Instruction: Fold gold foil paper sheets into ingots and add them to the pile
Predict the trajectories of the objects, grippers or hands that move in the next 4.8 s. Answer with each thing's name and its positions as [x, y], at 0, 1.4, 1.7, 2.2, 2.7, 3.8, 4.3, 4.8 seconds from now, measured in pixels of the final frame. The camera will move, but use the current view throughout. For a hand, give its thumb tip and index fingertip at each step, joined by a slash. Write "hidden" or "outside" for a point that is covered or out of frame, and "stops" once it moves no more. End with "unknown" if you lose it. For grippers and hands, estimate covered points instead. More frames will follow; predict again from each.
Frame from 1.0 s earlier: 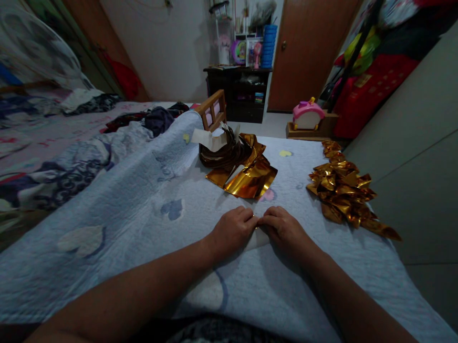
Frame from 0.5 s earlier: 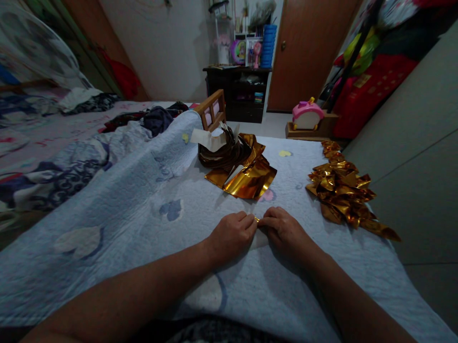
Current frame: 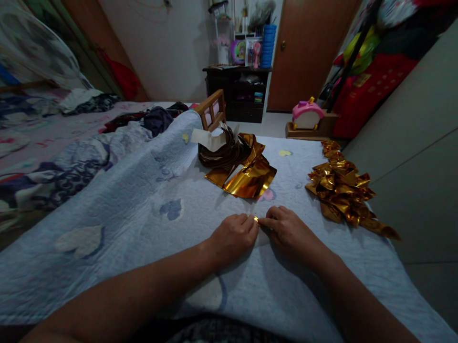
gold foil paper sheet: [258, 228] [255, 222] [259, 229] [258, 232] [256, 233] [255, 224] [254, 225] [250, 221]
left hand: [253, 229]/[254, 227] [253, 231]/[256, 228] [253, 232]/[255, 230] [253, 227]/[255, 227] [250, 224]/[250, 221] [252, 213]/[255, 212] [254, 216]/[257, 210] [248, 220]/[253, 213]
right hand: [267, 226]/[261, 230] [258, 214]/[261, 207] [264, 217]/[261, 204] [269, 217]/[267, 220] [267, 223]/[264, 225] [271, 230]/[257, 211] [261, 228]/[254, 223] [253, 232]/[251, 237]

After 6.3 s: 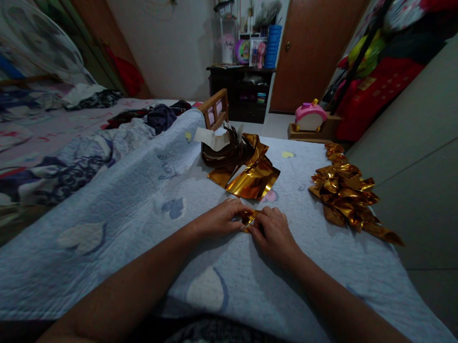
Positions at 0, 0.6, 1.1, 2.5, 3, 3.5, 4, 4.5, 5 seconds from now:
left hand: [247, 229]/[256, 221] [248, 230]/[255, 217] [244, 229]/[253, 219] [246, 230]/[246, 227] stops
right hand: [253, 226]/[253, 228] [253, 225]/[254, 230] [252, 225]/[253, 229] [254, 224]/[253, 228] [253, 225]/[253, 228] [254, 225]/[254, 226] [251, 226]/[251, 225] [255, 228]/[255, 215] [269, 229]/[265, 216]

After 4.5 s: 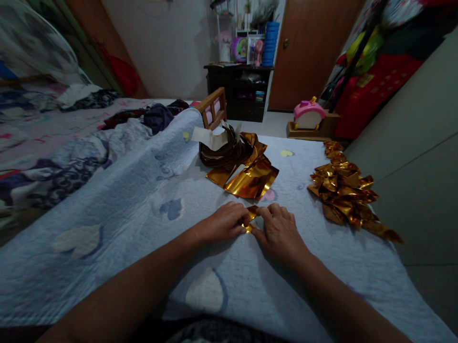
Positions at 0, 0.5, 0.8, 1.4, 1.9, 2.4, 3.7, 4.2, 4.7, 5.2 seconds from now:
gold foil paper sheet: [250, 220] [256, 221] [252, 223] [259, 225] [265, 229] [259, 227] [249, 225] [249, 224] [250, 221] [253, 221]
left hand: [245, 229]/[245, 227] [243, 227]/[245, 230] [246, 236]/[247, 231] [248, 224]/[249, 224] [253, 226]/[255, 226] [256, 218]/[255, 215] [248, 214]/[251, 215] [245, 223]/[253, 224] [246, 236]/[246, 232] [250, 227]/[251, 230]
right hand: [255, 227]/[254, 214] [268, 228]/[264, 216] [262, 221]/[253, 212] [274, 223]/[272, 223] [270, 221]/[265, 217] [266, 220]/[262, 216] [253, 240]/[252, 237] [251, 239]/[247, 238] [254, 233]/[248, 236] [264, 226]/[259, 228]

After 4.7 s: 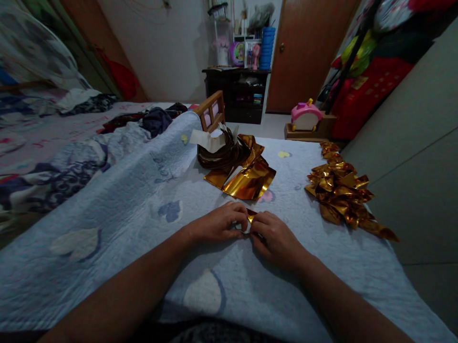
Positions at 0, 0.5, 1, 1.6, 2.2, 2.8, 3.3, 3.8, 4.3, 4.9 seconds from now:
left hand: [244, 237]/[244, 233] [248, 228]/[250, 231] [248, 228]/[245, 231] [245, 227]/[244, 229] [246, 228]/[244, 231] [251, 232]/[248, 233] stops
right hand: [253, 234]/[246, 237] [262, 227]/[257, 229] [256, 230]/[252, 233] [255, 232]/[254, 229] [255, 231]/[253, 232] [255, 231]/[254, 232] [255, 232]/[253, 232] [255, 232]/[254, 232] [258, 230]/[255, 230] [253, 233]/[256, 233]

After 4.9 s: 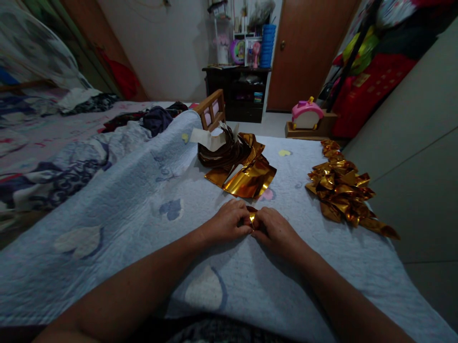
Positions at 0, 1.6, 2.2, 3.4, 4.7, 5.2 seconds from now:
left hand: [249, 229]/[247, 229] [244, 224]/[242, 225] [242, 224]/[241, 225] [236, 229]/[244, 221] [246, 215]/[246, 219] [250, 221]/[250, 224]
right hand: [254, 231]/[256, 231] [247, 230]/[240, 234] [257, 234]/[252, 243] [255, 227]/[253, 228] [261, 224]/[251, 222] [257, 224]/[251, 224]

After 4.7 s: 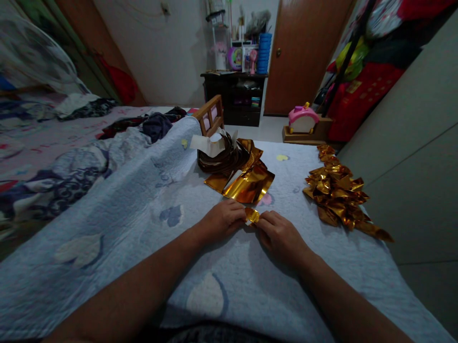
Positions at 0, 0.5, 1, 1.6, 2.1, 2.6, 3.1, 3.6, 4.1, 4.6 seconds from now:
gold foil paper sheet: [252, 217] [254, 220] [254, 221] [253, 222] [254, 222] [253, 220] [256, 219] [257, 220] [258, 222] [259, 224]
left hand: [245, 220]/[246, 224] [250, 226]/[249, 229] [248, 227]/[247, 227] [248, 224]/[243, 227] [248, 222]/[242, 225] [248, 225]/[243, 222] [250, 223]/[250, 221] [253, 222]/[250, 232] [256, 223]/[249, 233] [253, 227]/[245, 236]
right hand: [260, 229]/[251, 227] [256, 229]/[251, 230] [262, 228]/[259, 230] [262, 224]/[263, 231] [262, 222]/[265, 229] [262, 222]/[265, 229] [260, 223]/[260, 225] [257, 225]/[260, 233] [255, 229]/[256, 235] [257, 230]/[261, 237]

